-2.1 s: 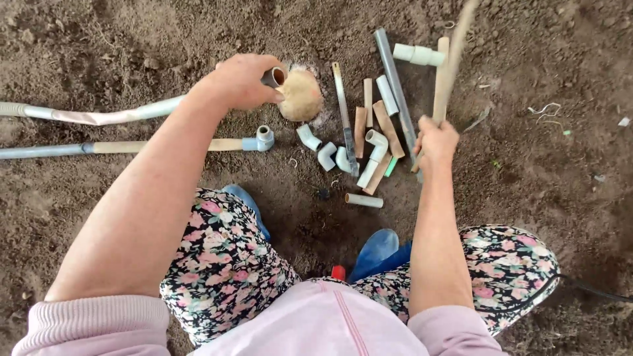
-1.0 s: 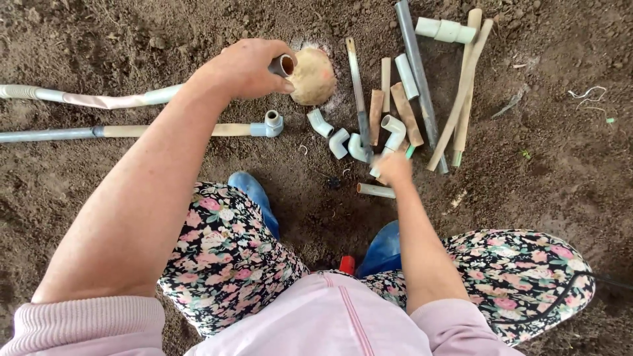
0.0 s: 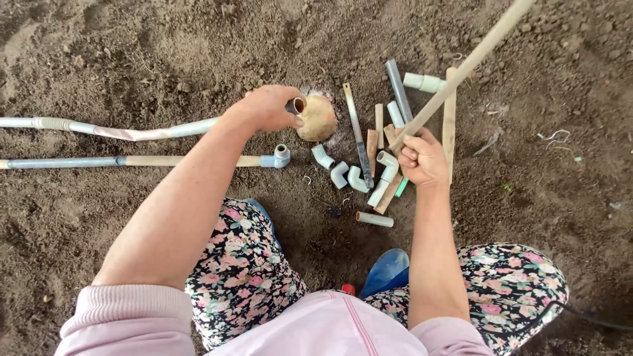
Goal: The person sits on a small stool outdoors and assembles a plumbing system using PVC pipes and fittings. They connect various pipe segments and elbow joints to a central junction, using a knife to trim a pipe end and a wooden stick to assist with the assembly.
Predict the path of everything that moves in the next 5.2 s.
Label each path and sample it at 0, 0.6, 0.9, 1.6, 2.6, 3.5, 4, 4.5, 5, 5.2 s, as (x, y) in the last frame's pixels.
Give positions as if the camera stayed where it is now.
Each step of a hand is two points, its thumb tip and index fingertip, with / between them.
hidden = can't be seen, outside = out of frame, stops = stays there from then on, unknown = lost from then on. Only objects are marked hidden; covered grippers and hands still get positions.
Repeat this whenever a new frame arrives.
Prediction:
long jointed pale blue and white pipe: (153, 134) (151, 132) (148, 116) (143, 123) (134, 146) (130, 143) (146, 140) (163, 126) (175, 124) (174, 122)
long thin tan pipe: (460, 74) (434, 105) stops
short tan pipe piece: (379, 126) (379, 126) (371, 108) (357, 87) (309, 137) (316, 119) (331, 109) (350, 97) (354, 98) (356, 96)
left hand: (302, 125)/(300, 106) (299, 129)/(296, 111) (298, 127)/(294, 114) (300, 132)/(298, 118) (300, 139)/(306, 122) (324, 124)/(329, 115) (318, 121)/(318, 105) (322, 116)/(326, 107) stops
right hand: (403, 136)/(412, 130) (416, 155)/(429, 150) (373, 134)/(378, 132) (369, 116)/(369, 119) (353, 124)/(352, 116) (332, 105)/(336, 113) (387, 122)/(390, 122) (396, 168)/(405, 165) (391, 167)/(393, 167) (381, 169)/(399, 163)

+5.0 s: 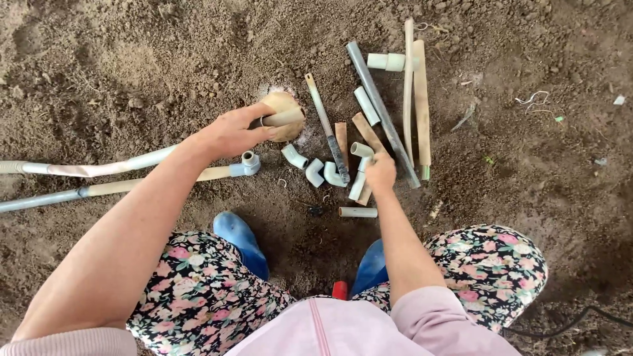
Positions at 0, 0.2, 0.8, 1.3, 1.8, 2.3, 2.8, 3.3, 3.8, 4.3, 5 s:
long jointed pale blue and white pipe: (107, 168) (104, 167) (99, 170) (87, 188) (70, 205) (69, 209) (67, 208) (70, 205) (73, 204) (65, 204) (69, 201)
short tan pipe piece: (284, 118) (286, 117) (280, 119) (279, 122) (277, 120) (277, 124) (281, 127) (284, 126) (284, 125) (279, 132) (278, 132)
dark gray pipe: (383, 114) (383, 114) (371, 104) (352, 113) (462, 120) (449, 184) (441, 174) (430, 189) (429, 185) (414, 189) (413, 200)
left hand: (275, 133)/(277, 116) (277, 131)/(278, 116) (275, 131)/(276, 117) (272, 136)/(272, 120) (269, 137)/(269, 124) (270, 139)/(271, 124) (271, 142)/(277, 125) (275, 142)/(281, 124) (275, 141)/(281, 124) (280, 144)/(283, 130) (283, 143)/(286, 128)
right hand: (370, 161)/(373, 161) (360, 165)/(379, 156) (394, 161)/(405, 155) (370, 157)/(384, 143) (395, 91)/(405, 77) (358, 96)/(365, 94) (350, 103)/(356, 96) (345, 109)/(350, 99) (343, 111)/(349, 96) (328, 117)/(337, 103) (317, 124)/(325, 111)

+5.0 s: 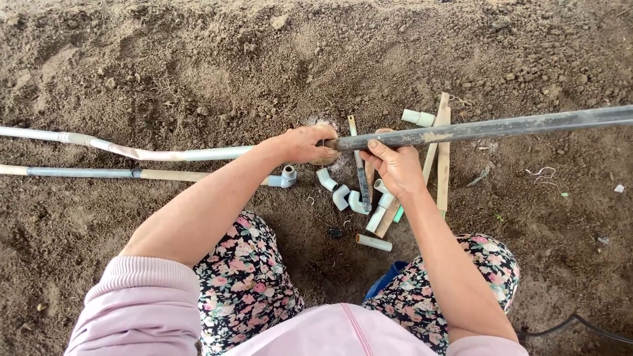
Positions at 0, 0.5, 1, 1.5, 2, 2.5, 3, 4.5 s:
right hand: (370, 140)/(376, 133) (367, 142)/(374, 135) (368, 141)/(374, 135) (370, 142)/(377, 135) (365, 142)/(372, 135) (365, 142)/(371, 135) (362, 142)/(369, 136) (357, 142)/(362, 135)

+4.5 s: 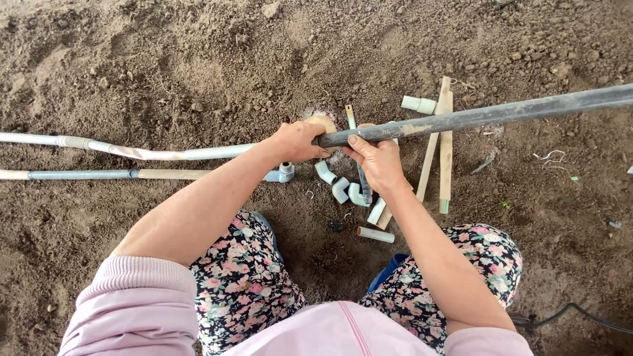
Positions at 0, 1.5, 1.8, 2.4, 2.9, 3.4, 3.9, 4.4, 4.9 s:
long jointed pale blue and white pipe: (158, 155) (175, 156) (138, 168) (158, 160) (161, 158) (172, 153) stops
dark gray pipe: (477, 118) (480, 126) (377, 137) (414, 130) (434, 126) (455, 114) (462, 116) (462, 107) (460, 92)
right hand: (352, 136)/(358, 128) (392, 124)/(400, 127) (375, 134)/(372, 136) (368, 136)/(374, 139) (391, 122)/(399, 132) (380, 126)/(389, 138) (378, 128)/(384, 135) (380, 124)/(385, 135) (374, 114)/(386, 124)

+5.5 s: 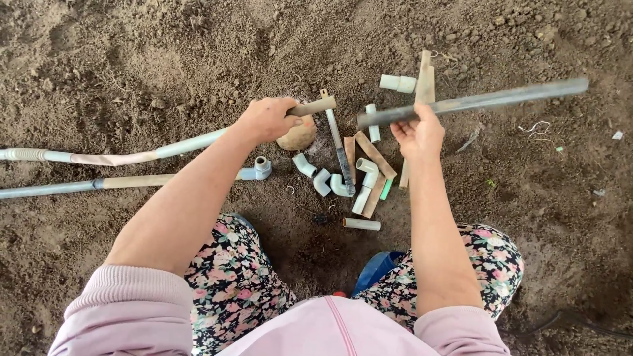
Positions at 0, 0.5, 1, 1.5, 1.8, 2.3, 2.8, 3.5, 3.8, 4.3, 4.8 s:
long jointed pale blue and white pipe: (131, 158) (131, 156) (133, 154) (129, 157) (131, 153) (137, 147) (139, 147) (127, 166) (123, 176) (112, 180) (111, 178)
long thin tan pipe: (421, 89) (421, 89) (421, 89) (421, 89) (389, 84) (395, 105) stops
short tan pipe piece: (314, 107) (312, 111) (313, 113) (309, 117) (358, 103) (374, 128) stops
dark gray pipe: (473, 102) (372, 119) (371, 117) (392, 114) stops
tan pipe with green tip: (429, 89) (429, 89) (429, 89) (429, 89) (429, 89) (429, 110) (425, 110) (447, 101) hidden hidden hidden
left hand: (301, 122)/(296, 111) (301, 125)/(295, 115) (301, 126)/(295, 117) (299, 128)/(295, 119) (300, 129)/(295, 120) (301, 129)/(294, 122) (302, 126)/(288, 113) (282, 138)/(277, 114) (283, 138)/(277, 114) (285, 145)/(281, 122) (288, 146)/(286, 120)
right hand: (418, 99)/(419, 105) (362, 150)/(374, 146) (368, 141)/(381, 132) (329, 108)/(336, 101) (385, 97)/(386, 104) (415, 142)/(431, 140) (415, 168)/(426, 165) (419, 69)/(416, 75) (375, 84)/(372, 92) (320, 112)/(326, 110) (306, 122)/(312, 115)

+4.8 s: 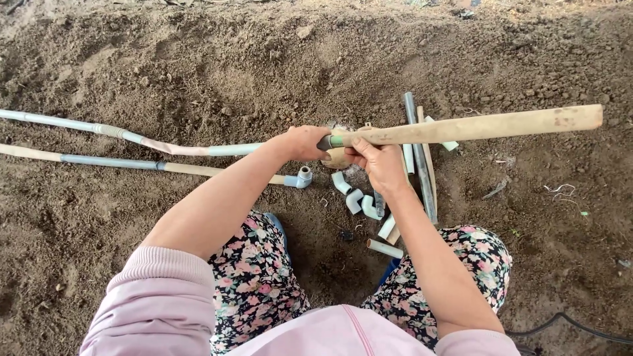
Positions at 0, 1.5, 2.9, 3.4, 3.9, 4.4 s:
long jointed pale blue and white pipe: (181, 150) (189, 143) (208, 138) (201, 134) (135, 131) (158, 133)
tan pipe with green tip: (467, 129) (445, 140) (417, 139) (394, 141) (311, 141) (327, 151)
left hand: (330, 158)/(332, 138) (328, 166)/(328, 139) (201, 155)/(211, 162) (191, 139)/(196, 140) (37, 141)/(46, 142) (198, 144)/(191, 156)
right hand: (355, 136)/(359, 133) (372, 130)/(377, 132) (483, 128)/(471, 136) (455, 150)/(451, 153) (358, 151)/(363, 149) (360, 149)/(364, 153)

